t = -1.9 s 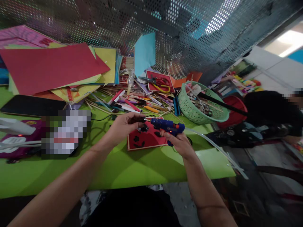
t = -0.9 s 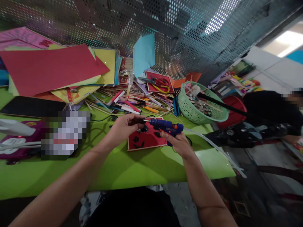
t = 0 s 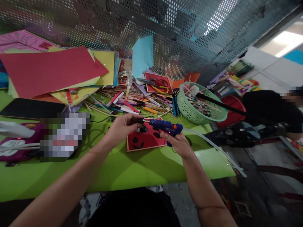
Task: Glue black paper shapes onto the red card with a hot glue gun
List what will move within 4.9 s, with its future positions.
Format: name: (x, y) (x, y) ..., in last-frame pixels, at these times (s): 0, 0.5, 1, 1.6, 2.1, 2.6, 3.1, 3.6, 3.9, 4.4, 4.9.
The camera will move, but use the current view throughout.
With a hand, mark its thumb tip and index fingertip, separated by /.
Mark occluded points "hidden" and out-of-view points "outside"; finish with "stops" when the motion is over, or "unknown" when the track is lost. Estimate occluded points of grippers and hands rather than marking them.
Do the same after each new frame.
blue hot glue gun: (168, 127) (168, 127) (168, 127) (168, 126) (190, 126) (185, 129) stops
small round black paper shape: (141, 120) (141, 120) (141, 121) (140, 119) (141, 117) (144, 120) (146, 123) (146, 122) (146, 123) (152, 121) (136, 139)
left hand: (144, 126)/(144, 118) (144, 126)/(143, 118) (144, 126)/(144, 118) (143, 124)/(142, 116) (142, 122)/(141, 114) (145, 125)/(145, 116) (147, 127)/(146, 123) (147, 126)/(145, 125) (147, 126)/(144, 126) (133, 110)/(135, 114) (121, 102)/(123, 106)
right hand: (161, 133)/(157, 128) (161, 133)/(158, 128) (161, 133)/(158, 127) (162, 133)/(159, 130) (187, 128)/(183, 127) (189, 128)/(190, 138) (156, 132)/(157, 131) (147, 127)/(146, 125) (147, 127)/(145, 124) (151, 124)/(152, 120) (138, 139)/(139, 135)

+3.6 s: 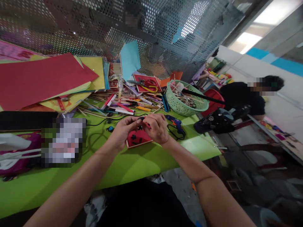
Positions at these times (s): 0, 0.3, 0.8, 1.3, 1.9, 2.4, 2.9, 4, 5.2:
small round black paper shape: (142, 119) (142, 119) (147, 117) (134, 136) (134, 139) (134, 139) (134, 138) (133, 138) (139, 142)
left hand: (144, 121)/(141, 121) (143, 121)/(141, 122) (129, 109)/(131, 112) (117, 103)/(119, 106) (118, 104)/(121, 108) (118, 104)/(119, 110) (118, 105)/(119, 108) (119, 105)/(121, 109) (118, 120)/(119, 118)
right hand: (143, 124)/(142, 121) (143, 124)/(141, 121) (146, 119)/(147, 116) (136, 136)/(136, 132) (134, 137)/(135, 134) (133, 138)/(136, 135) (140, 134)/(140, 133) (136, 139)/(135, 137) (159, 145)/(154, 140)

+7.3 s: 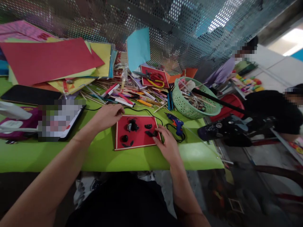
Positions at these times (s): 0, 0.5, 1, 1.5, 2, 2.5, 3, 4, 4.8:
red card with wooden border and black shapes: (137, 132) (134, 129) (134, 126) (135, 127) (136, 127) (135, 127) (135, 127) (137, 125) (136, 123)
left hand: (121, 115)/(124, 114) (120, 112)/(120, 107) (118, 108)/(117, 102) (119, 102)/(119, 107) (121, 108)/(119, 111) (124, 106)/(122, 111) (126, 108)/(124, 112) (121, 103)/(119, 109) (121, 101)/(119, 106)
right hand: (155, 137)/(155, 130) (156, 133)/(157, 125) (154, 111)/(153, 112) (158, 114)/(157, 114) (159, 113)/(157, 114) (159, 114)/(158, 114) stops

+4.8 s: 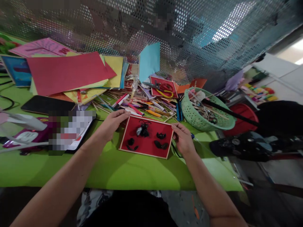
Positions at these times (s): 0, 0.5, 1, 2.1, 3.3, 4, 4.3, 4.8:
red card with wooden border and black shapes: (147, 137) (148, 136) (147, 136) (149, 136) (148, 136) (144, 135) (144, 131) (145, 126)
left hand: (133, 113)/(130, 118) (137, 117)/(141, 120) (136, 116)/(140, 118) (136, 115)/(140, 118) (131, 114)/(139, 117) (131, 113)/(134, 115) (127, 110)/(133, 111) (123, 108)/(133, 108)
right hand: (171, 125)/(171, 128) (172, 125)/(172, 127) (163, 134)/(165, 126) (170, 127)/(169, 127) (171, 125)/(171, 129) (165, 130)/(163, 131) (160, 141)/(157, 129) (162, 144)/(158, 130)

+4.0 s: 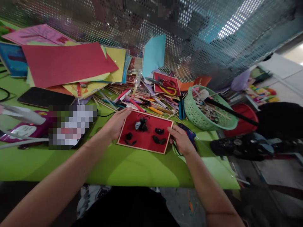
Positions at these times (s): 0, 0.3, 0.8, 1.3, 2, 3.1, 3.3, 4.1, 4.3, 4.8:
red card with wooden border and black shapes: (145, 132) (146, 129) (147, 123) (150, 120) (116, 92) (121, 95) (126, 98) (167, 78) (175, 74) (166, 82)
yellow-handled scissors: (164, 86) (164, 86) (164, 86) (164, 86) (162, 84) (156, 106) stops
left hand: (133, 110)/(137, 111) (129, 107)/(135, 107) (125, 104)/(135, 105) (130, 104)/(141, 109) (87, 81)/(103, 72) (87, 82)/(106, 77) (92, 85)/(111, 82) (106, 90)/(125, 89) (107, 90)/(125, 90) (116, 94)/(127, 92)
right hand: (167, 128)/(165, 129) (162, 139)/(159, 127) (164, 142)/(161, 128) (174, 127)/(166, 123) (172, 90)/(169, 84) (160, 106)/(160, 102) (157, 109)/(151, 105) unknown

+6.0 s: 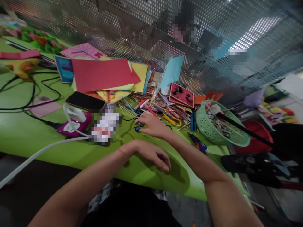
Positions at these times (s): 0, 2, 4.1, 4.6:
large red paper sheet: (102, 74) (104, 72) (112, 80) (112, 80)
pale yellow paper sheet: (124, 88) (135, 85) hidden hidden
left hand: (169, 172)/(171, 174) (166, 183)/(172, 175) (145, 134)/(148, 124) (146, 171)/(156, 153)
right hand: (139, 129)/(135, 125) (141, 73)/(139, 76) unknown

